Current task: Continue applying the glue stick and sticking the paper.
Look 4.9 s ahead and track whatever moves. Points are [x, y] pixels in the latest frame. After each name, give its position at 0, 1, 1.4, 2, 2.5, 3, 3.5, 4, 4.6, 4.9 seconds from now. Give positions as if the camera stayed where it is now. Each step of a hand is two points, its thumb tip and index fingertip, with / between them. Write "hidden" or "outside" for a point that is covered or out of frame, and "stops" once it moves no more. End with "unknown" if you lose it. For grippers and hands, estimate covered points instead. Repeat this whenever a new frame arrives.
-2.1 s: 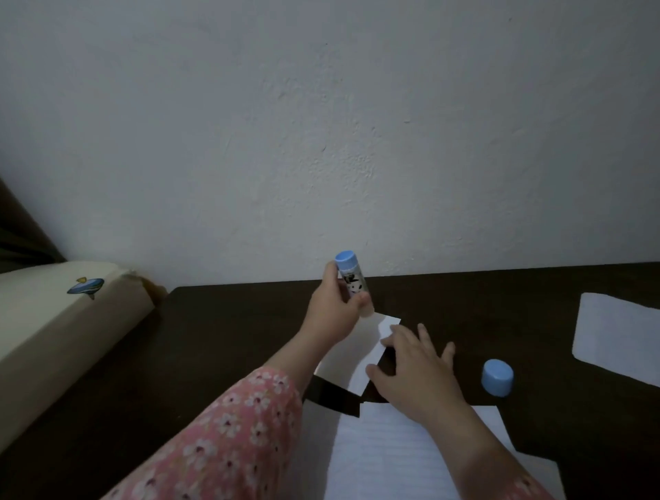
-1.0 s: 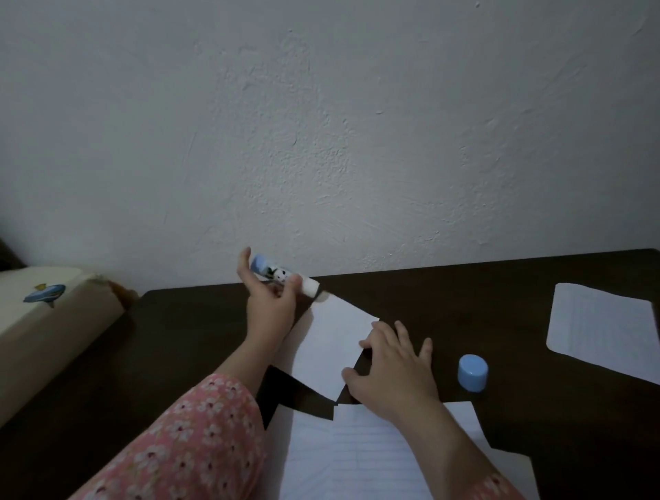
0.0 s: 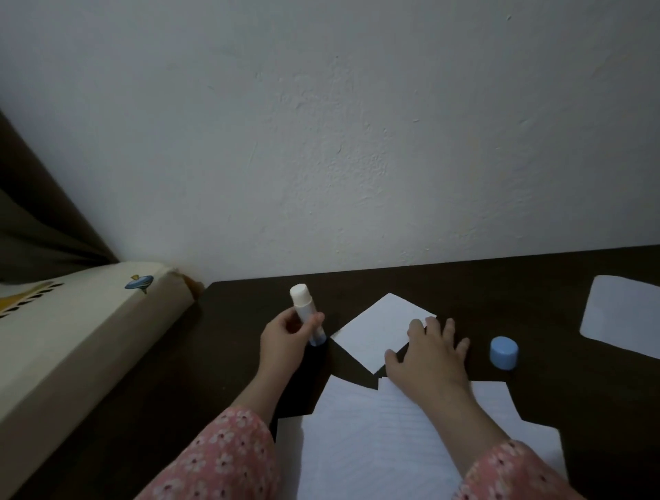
small white paper piece: [383, 331] [428, 330] [429, 339] [416, 351] [416, 351] [416, 351] [416, 351] hidden hidden hidden
small lined paper piece: [625, 314] [655, 315] [607, 312] [414, 316] [406, 295] [410, 317] [414, 329] [402, 342] [399, 335] [396, 337]
left hand: [321, 316]/[307, 308] [407, 343]/[396, 341] [389, 350]/[387, 325] [348, 293]/[378, 314] [372, 318]/[377, 321] [381, 330]/[377, 345] [387, 345]/[373, 348] [376, 350]/[367, 337] [398, 337]/[391, 312] [395, 338]/[364, 315]
right hand: [389, 345]/[407, 325] [573, 324]/[595, 305] [579, 334]/[590, 316] [441, 319]/[423, 301] [467, 295]/[468, 280] [448, 305]/[454, 291] [451, 317]/[459, 305] [423, 315]/[423, 291] [403, 336]/[397, 311] [406, 337]/[425, 306]

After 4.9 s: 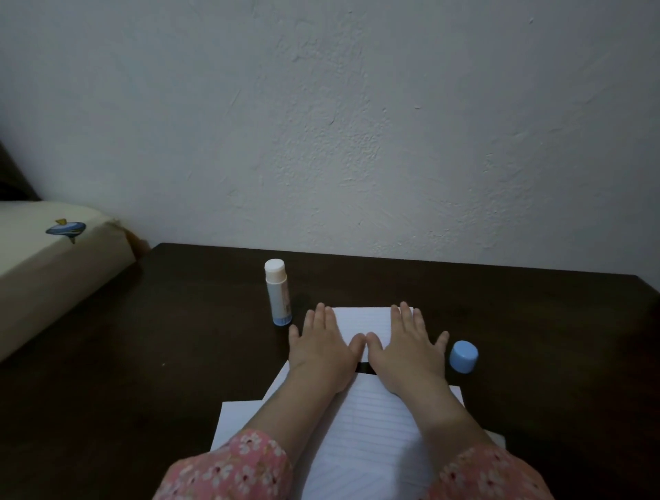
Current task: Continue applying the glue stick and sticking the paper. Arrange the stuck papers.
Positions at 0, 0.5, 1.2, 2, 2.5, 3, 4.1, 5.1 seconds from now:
small lined paper piece: [364, 329] [365, 333] [366, 338] [373, 385] [379, 438] hidden hidden hidden
stack of lined papers: [363, 439] [363, 439] [363, 439] [363, 439] [354, 443] [337, 417] [334, 429] [351, 333]
left hand: [360, 329]/[330, 301] [360, 346]/[351, 310] [351, 340]/[341, 303] [337, 382]/[341, 321] [376, 447]/[367, 360] [345, 422]/[303, 368] [340, 417]/[321, 368] [354, 344]/[321, 301]
right hand: [371, 329]/[392, 300] [367, 341]/[379, 307] [381, 334]/[390, 296] [392, 384]/[399, 326] outside/[389, 393] [386, 436]/[412, 368] [361, 474]/[406, 386] [383, 338]/[391, 321]

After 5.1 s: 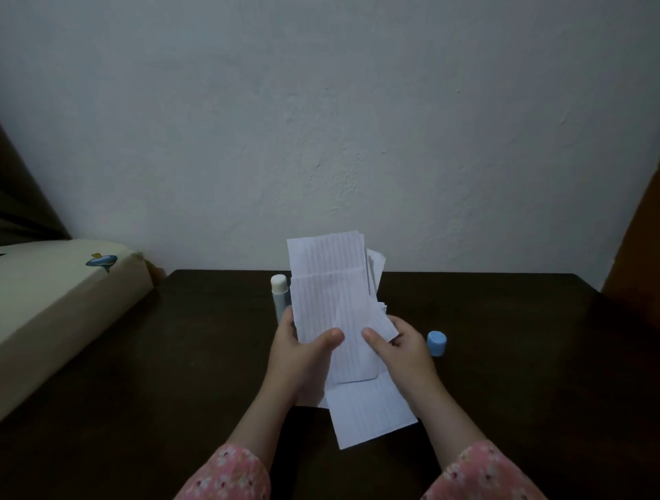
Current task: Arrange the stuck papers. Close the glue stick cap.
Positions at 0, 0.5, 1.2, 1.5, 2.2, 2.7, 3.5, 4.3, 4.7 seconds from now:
white and blue glue stick: [280, 298] [280, 298] [280, 298] [280, 298] [280, 298] [280, 298] [280, 298] [297, 300] [310, 301]
stack of lined papers: [342, 332] [349, 335] [354, 317] [357, 301] [352, 307] [344, 308] [343, 322] [368, 333] [365, 332]
left hand: [341, 330]/[316, 302] [333, 334]/[328, 319] [344, 318]/[329, 293] [348, 316]/[331, 287] [348, 326]/[330, 307] [338, 317]/[307, 289] [319, 320]/[311, 309] [306, 311]/[289, 298] [322, 311]/[306, 296]
right hand: [362, 325]/[368, 313] [377, 327]/[384, 315] [380, 304]/[380, 296] [372, 308]/[382, 293] [368, 322]/[372, 310] [367, 316]/[373, 295] [369, 329]/[371, 318] [391, 330]/[399, 329] [384, 320]/[398, 318]

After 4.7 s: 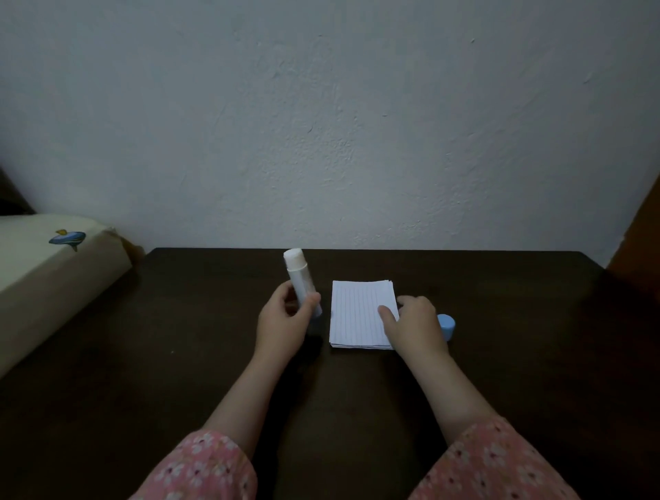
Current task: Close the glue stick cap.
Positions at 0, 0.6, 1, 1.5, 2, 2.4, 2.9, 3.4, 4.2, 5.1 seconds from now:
white and blue glue stick: [302, 282] [374, 319] [388, 312] [384, 305] [392, 306] [397, 304] [395, 306] [395, 307] [397, 307] [389, 311]
left hand: [316, 293]/[298, 276] [368, 345]/[358, 329] [377, 349]/[368, 342] [356, 317]/[380, 339] [367, 319]/[375, 344] [373, 315]/[378, 339] [356, 308]/[384, 340] [360, 310]/[376, 346] [365, 314]/[376, 345] [358, 314]/[368, 344]
right hand: [383, 303]/[397, 299] [369, 313]/[371, 303] [378, 301]/[388, 296] [383, 293]/[380, 291] [393, 294]/[390, 289] [398, 293]/[395, 289] [397, 295]/[390, 288] [396, 295]/[391, 289] [400, 298]/[395, 291] [395, 301]/[392, 295]

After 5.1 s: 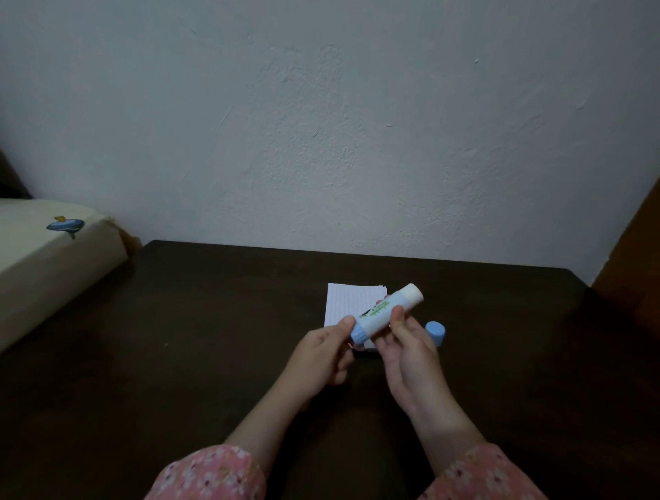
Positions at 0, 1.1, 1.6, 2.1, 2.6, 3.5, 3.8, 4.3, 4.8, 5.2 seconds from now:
white and blue glue stick: [385, 314] [393, 316] [397, 315] [398, 315] [398, 317] [402, 314] [388, 307] [378, 311] [378, 320] [376, 322]
blue glue stick cap: [435, 333] [435, 333] [435, 333] [435, 333] [435, 333] [435, 333] [435, 333] [432, 333] [424, 311] [419, 308]
left hand: [353, 316]/[362, 346] [358, 315]/[367, 354] [376, 326]/[374, 348] [380, 332]/[374, 348] [365, 316]/[373, 356] [374, 318]/[384, 351] [366, 313]/[380, 340] [363, 318]/[370, 330] [360, 321]/[371, 320] [355, 323]/[366, 321]
right hand: [390, 306]/[387, 300] [397, 307]/[392, 303] [402, 307]/[400, 304] [405, 308]/[399, 304] [402, 309]/[397, 304] [405, 305]/[397, 298] [414, 307]/[416, 297] [425, 328]/[431, 308] [431, 306]/[433, 295] [425, 301]/[425, 290]

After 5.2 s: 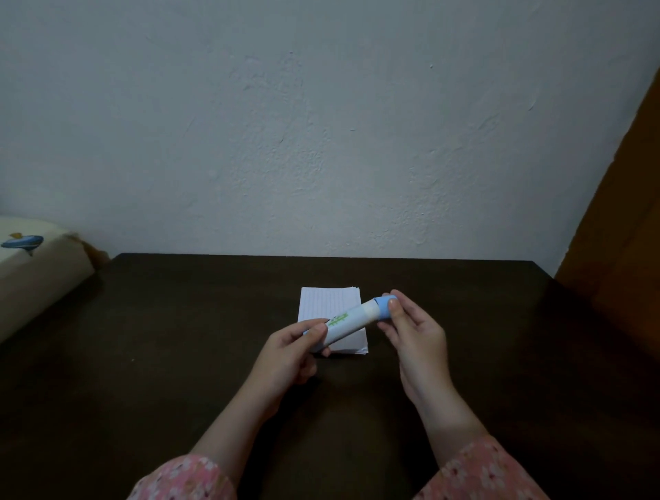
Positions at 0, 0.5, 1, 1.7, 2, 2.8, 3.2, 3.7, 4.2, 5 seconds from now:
white and blue glue stick: [343, 324] [331, 325] [336, 335] [335, 335] [329, 329] [333, 343] [328, 336] [323, 344] [325, 340] [324, 336]
blue glue stick cap: [386, 307] [368, 309] [367, 313] [371, 319] [363, 314] [369, 334] [364, 322] [354, 335] [353, 327] [350, 321]
left hand: [323, 326]/[335, 323] [318, 319]/[315, 345] [327, 336]/[329, 353] [333, 332]/[340, 347] [326, 326]/[308, 352] [336, 348]/[342, 336] [329, 335]/[335, 348] [326, 340]/[327, 359] [320, 331]/[315, 357] [329, 345]/[333, 320]
right hand: [391, 300]/[392, 289] [377, 304]/[374, 288] [374, 310]/[365, 293] [363, 308]/[361, 329] [375, 299]/[362, 327] [372, 306]/[366, 341] [377, 293]/[365, 336] [360, 312]/[347, 333] [355, 318]/[344, 329] [347, 302]/[343, 329]

